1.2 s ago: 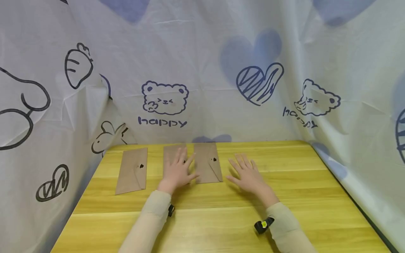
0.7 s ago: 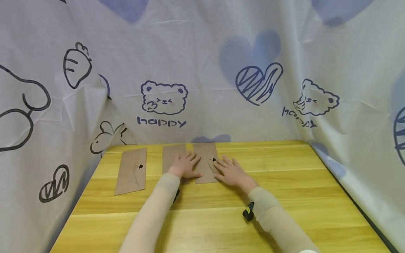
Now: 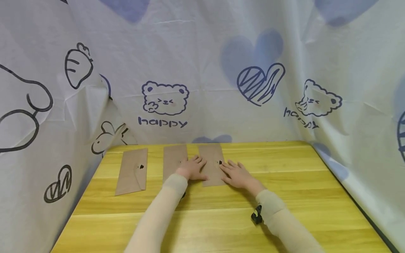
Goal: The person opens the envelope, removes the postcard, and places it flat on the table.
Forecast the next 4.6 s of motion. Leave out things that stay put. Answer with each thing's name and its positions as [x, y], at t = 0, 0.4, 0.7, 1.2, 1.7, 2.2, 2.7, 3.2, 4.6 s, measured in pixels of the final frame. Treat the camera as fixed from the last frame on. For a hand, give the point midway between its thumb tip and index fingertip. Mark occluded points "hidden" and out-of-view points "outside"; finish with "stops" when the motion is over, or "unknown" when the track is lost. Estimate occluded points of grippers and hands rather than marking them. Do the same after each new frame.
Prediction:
brown paper envelope: [213, 164] [223, 168] [232, 170] [248, 176] [269, 185] [285, 191] [294, 194] [294, 194] [301, 194]
left hand: [207, 166] [217, 169] [226, 172] [242, 179] [261, 187] [280, 194] [289, 195] stops

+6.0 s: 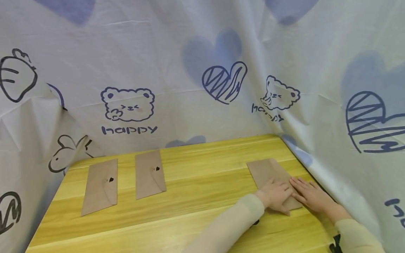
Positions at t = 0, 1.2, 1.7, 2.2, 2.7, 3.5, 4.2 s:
right hand: [285, 185] [276, 182] [278, 182] [283, 180] [283, 179] [275, 160] [277, 162]

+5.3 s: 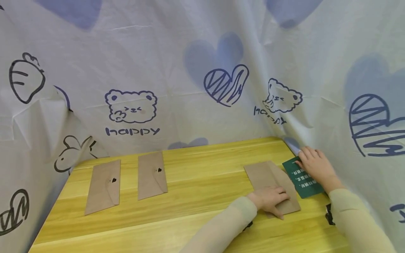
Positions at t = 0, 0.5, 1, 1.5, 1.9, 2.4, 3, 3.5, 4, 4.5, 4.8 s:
green postcard with white text: [304, 177] [305, 178] [300, 180] [299, 183] [299, 183] [301, 183] [298, 183] stops
left hand: [281, 204] [279, 206] [278, 204] [277, 204] [278, 203] [274, 199] [247, 188] [217, 181] [190, 184] [164, 180] [154, 177]
right hand: [292, 156] [294, 158] [289, 160] [290, 166] [288, 163] [289, 172] [289, 170] [285, 163] [251, 171] [208, 185] [187, 193]

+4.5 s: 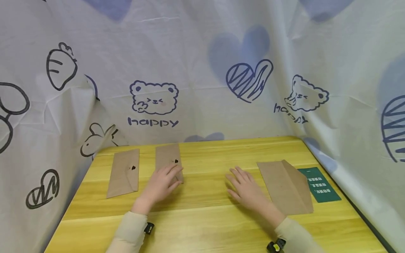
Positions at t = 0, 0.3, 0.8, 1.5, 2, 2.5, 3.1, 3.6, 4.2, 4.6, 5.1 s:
brown paper envelope: [169, 164] [169, 164] [169, 164] [171, 165] [178, 170] [192, 176] [206, 182] [209, 186] [212, 190] [215, 191] [217, 191]
left hand: [182, 172] [172, 168] [165, 166] [165, 168] [173, 172] [187, 179] unknown
right hand: [224, 180] [203, 186] [181, 181] [178, 180] [188, 185] [203, 193] [215, 198] [214, 190] [215, 190] [218, 190] [230, 185]

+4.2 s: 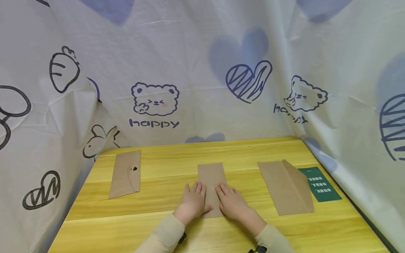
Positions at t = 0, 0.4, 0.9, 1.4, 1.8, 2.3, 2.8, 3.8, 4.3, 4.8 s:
brown paper envelope: [213, 190] [216, 191] [218, 192] [221, 190] stops
right hand: [216, 190] [219, 190] [230, 185] [236, 187] stops

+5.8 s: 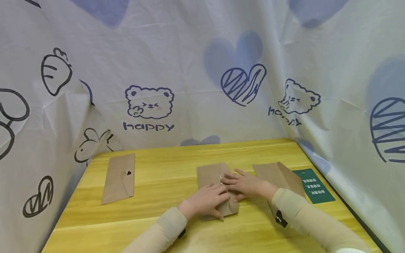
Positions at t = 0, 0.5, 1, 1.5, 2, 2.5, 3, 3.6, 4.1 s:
white postcard with green text: [222, 179] [226, 187] [229, 190] [234, 191] [234, 190] [234, 190] [234, 190] [252, 190] [258, 191]
right hand: [224, 190] [226, 190] [230, 189] [235, 187] [230, 179] [228, 171] [229, 170] [245, 170] [251, 170]

